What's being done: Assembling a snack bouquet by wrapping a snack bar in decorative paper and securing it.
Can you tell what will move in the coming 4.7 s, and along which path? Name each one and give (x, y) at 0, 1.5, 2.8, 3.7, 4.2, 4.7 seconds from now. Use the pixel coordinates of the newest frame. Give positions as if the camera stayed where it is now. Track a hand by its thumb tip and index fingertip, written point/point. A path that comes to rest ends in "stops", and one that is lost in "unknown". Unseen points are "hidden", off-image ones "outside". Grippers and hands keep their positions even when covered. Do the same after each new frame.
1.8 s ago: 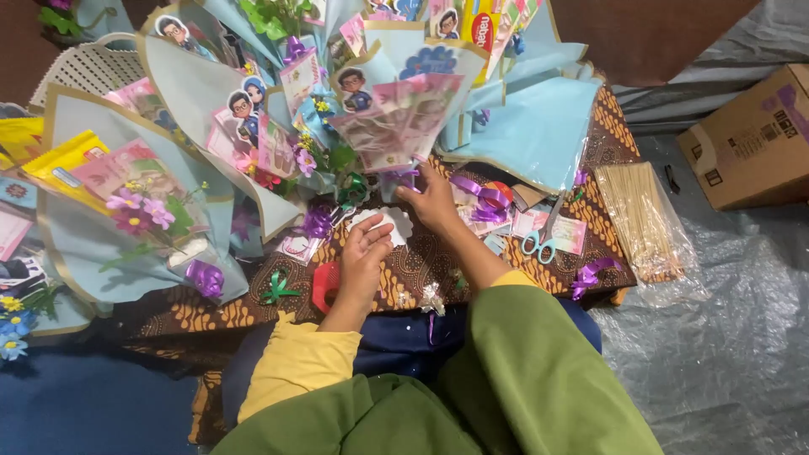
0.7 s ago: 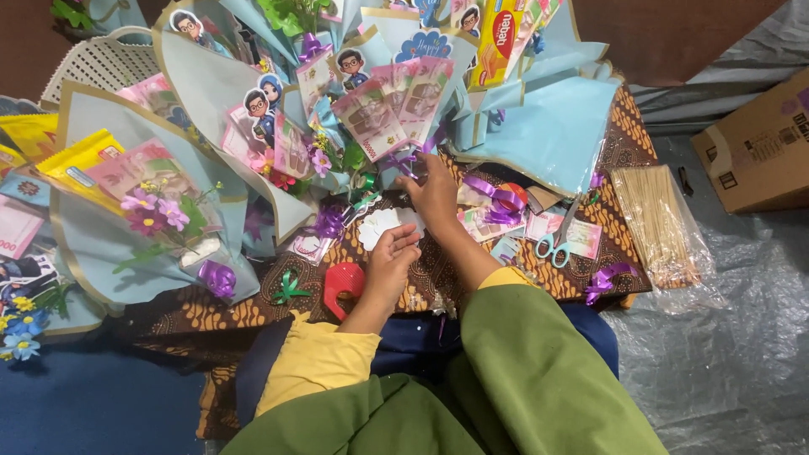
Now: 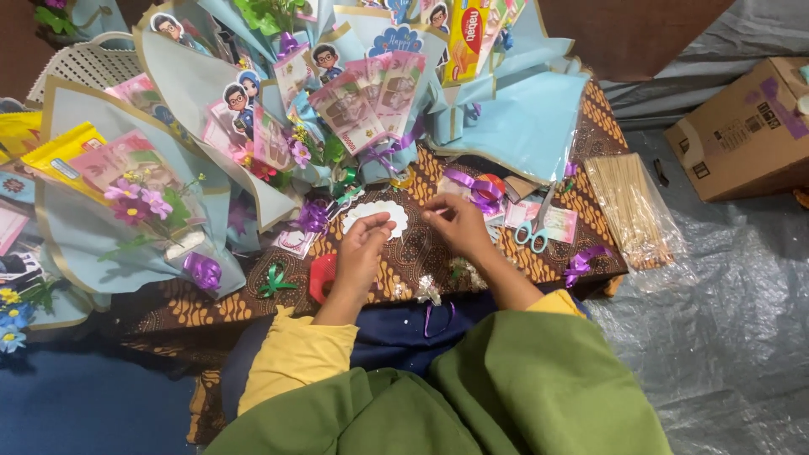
empty blue gold-edged bouquet wrapper: hidden hidden hidden (533, 67) (373, 143) (363, 137)
green ribbon strip: hidden hidden hidden (531, 136) (377, 206) (381, 218)
left hand: (388, 233)/(388, 214) (434, 242)/(434, 221) (426, 249)/(432, 232) (410, 214)/(408, 198) (396, 213)/(379, 194) (394, 218)/(389, 201)
right hand: (425, 218)/(427, 207) (534, 133)/(535, 130) (565, 113)/(583, 109) (510, 158)/(540, 125) (386, 231)/(403, 188) (426, 199)/(427, 179)

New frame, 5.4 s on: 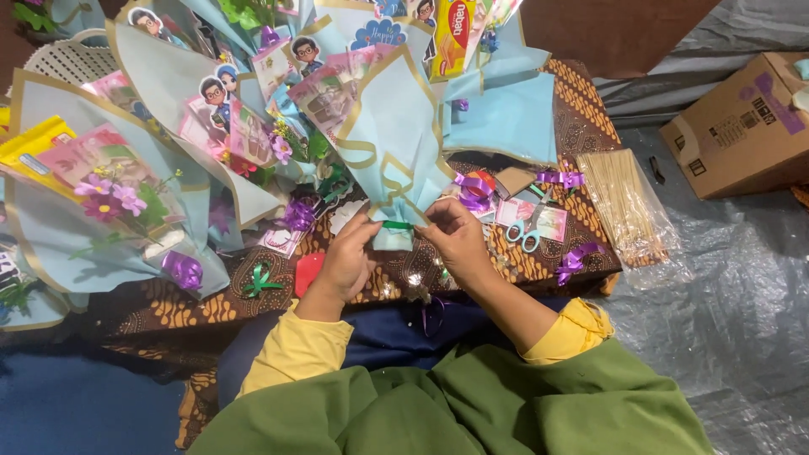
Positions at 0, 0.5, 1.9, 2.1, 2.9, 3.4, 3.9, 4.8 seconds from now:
empty blue gold-edged bouquet wrapper: (394, 145) (376, 135) (434, 143) (429, 140) (379, 143) (398, 143) (451, 149) (436, 155)
green ribbon strip: (396, 225) (381, 226) (405, 213) (402, 215) (369, 216) (378, 211) (387, 201) (391, 213)
left hand: (379, 218)/(388, 210) (357, 218)/(375, 196) (416, 233)/(358, 180) (403, 225)/(374, 185) (392, 229)/(364, 197) (394, 231)/(378, 197) (396, 221)/(377, 192) (383, 212)/(378, 214)
right hand: (419, 227)/(428, 216) (449, 187)/(455, 178) (417, 195)/(415, 188) (418, 199)/(414, 191) (395, 216)/(397, 205) (403, 211)/(419, 180) (406, 209)/(417, 191) (406, 218)/(422, 204)

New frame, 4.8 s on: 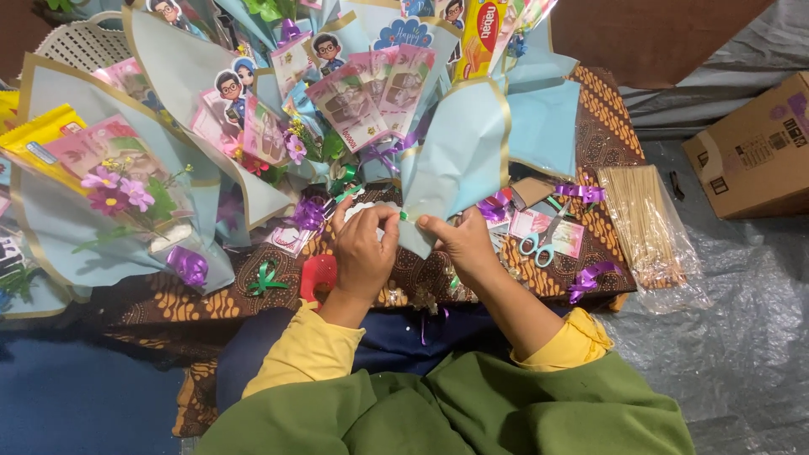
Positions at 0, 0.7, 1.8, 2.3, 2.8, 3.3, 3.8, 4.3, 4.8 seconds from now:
empty blue gold-edged bouquet wrapper: (455, 158) (443, 150) (414, 141) (424, 149) (426, 152) stops
green ribbon strip: (404, 215) (428, 221) (398, 217) stops
left hand: (397, 214)/(392, 215) (399, 211)/(395, 214) (409, 228)/(387, 199) (410, 240)/(393, 207) stops
right hand: (420, 220)/(436, 206) (411, 237)/(431, 203) (421, 218)/(421, 203) (413, 218)/(409, 212) (413, 219)/(413, 214) (415, 215)/(415, 211) (415, 213)/(419, 212) (416, 214)/(421, 218) (412, 215)/(414, 217)

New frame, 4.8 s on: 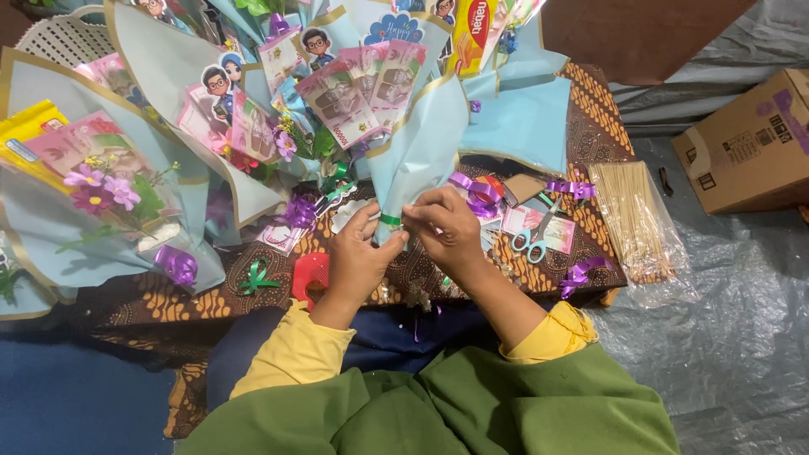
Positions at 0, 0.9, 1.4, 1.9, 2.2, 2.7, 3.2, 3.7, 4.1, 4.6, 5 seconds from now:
empty blue gold-edged bouquet wrapper: (420, 152) (416, 150) (418, 152) (412, 151) (400, 135) (395, 122) (378, 137) (339, 143) (350, 131) (479, 189) (493, 249)
green ribbon strip: (391, 220) (391, 220) (393, 222) (382, 212) (370, 208) (365, 208) (389, 202) (411, 196) (413, 197) (453, 164) (487, 137)
left hand: (406, 238)/(385, 204) (404, 238)/(386, 203) (406, 240)/(391, 207) (395, 228)/(382, 203) (383, 222)/(369, 197) (381, 216)/(370, 187) (393, 214)/(363, 172) (361, 205)/(365, 191) (356, 201)/(367, 198) (396, 232)/(414, 235) (407, 266)/(409, 263)
right hand: (402, 213)/(404, 215) (405, 210)/(406, 212) (415, 206)/(412, 219) (424, 206)/(425, 214) (438, 197)/(446, 197) (419, 205)/(424, 207) (394, 229)/(398, 217) (434, 198)/(440, 197) (445, 189)/(450, 186) (454, 170)/(461, 172) (500, 148)/(502, 156)

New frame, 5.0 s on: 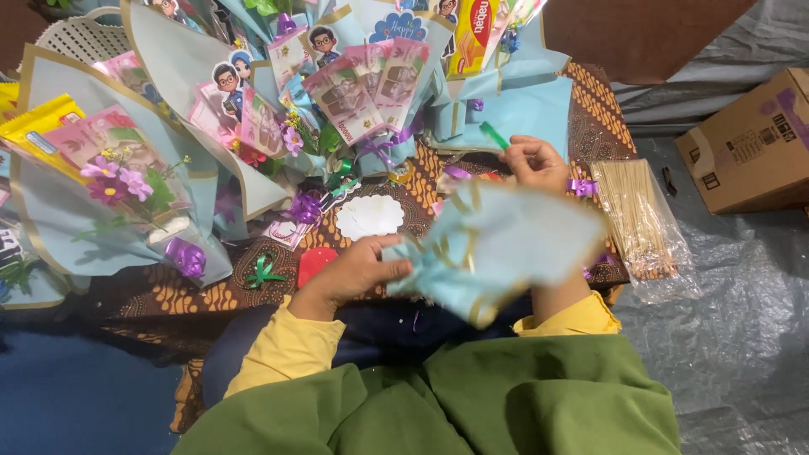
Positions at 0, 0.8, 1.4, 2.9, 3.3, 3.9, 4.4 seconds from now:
empty blue gold-edged bouquet wrapper: (499, 246) (370, 134) (388, 140) (384, 131) (374, 127) (346, 140) (352, 133)
green ribbon strip: (494, 135) (445, 185) hidden (436, 202) hidden hidden hidden
left hand: (414, 262)/(415, 259) (393, 220)/(380, 192) (394, 216)/(378, 180) (360, 203)/(373, 182) (355, 210)/(367, 197) (369, 213)/(387, 192) (391, 213)/(387, 195)
right hand: (508, 146)/(509, 154) (453, 190)/(456, 173) (455, 188)/(452, 184) (454, 186)/(447, 192) (424, 197)/(421, 187) (383, 233)/(393, 202) (398, 224)/(404, 215)

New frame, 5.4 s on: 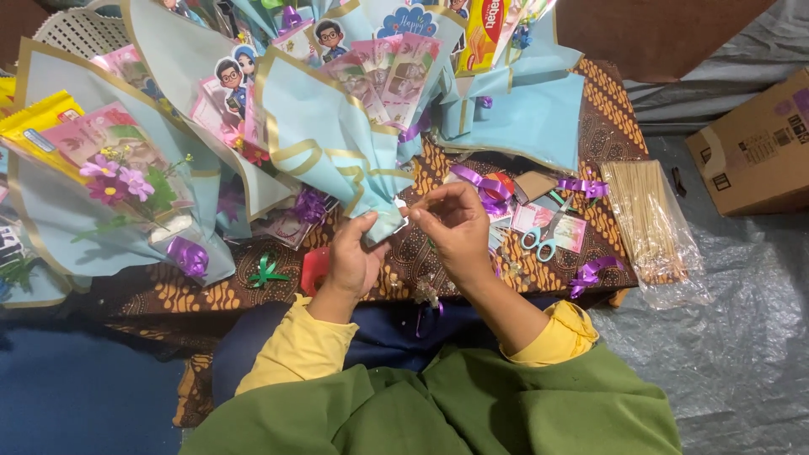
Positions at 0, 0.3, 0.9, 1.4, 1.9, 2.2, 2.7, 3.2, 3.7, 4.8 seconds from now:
empty blue gold-edged bouquet wrapper: (334, 142) (336, 141) (341, 134) (412, 128) (430, 147) (432, 171) (396, 127) (348, 117) (351, 117) (422, 134)
left hand: (380, 205)/(381, 195) (359, 203)/(381, 195) (364, 214)/(368, 185) (409, 219)/(373, 174) (414, 229)/(380, 182) (407, 235)/(379, 191) (365, 200)/(393, 198) (333, 197)/(368, 188) (339, 205)/(364, 187) (397, 227)/(396, 196)
right hand: (409, 216)/(427, 198) (388, 243)/(382, 241) (411, 238)/(407, 234) (431, 223)/(425, 226) (440, 212)/(438, 213) (477, 195)/(480, 195) (468, 193)/(463, 185) (480, 200)/(458, 187) (460, 175)/(452, 163) (420, 206)/(429, 189)

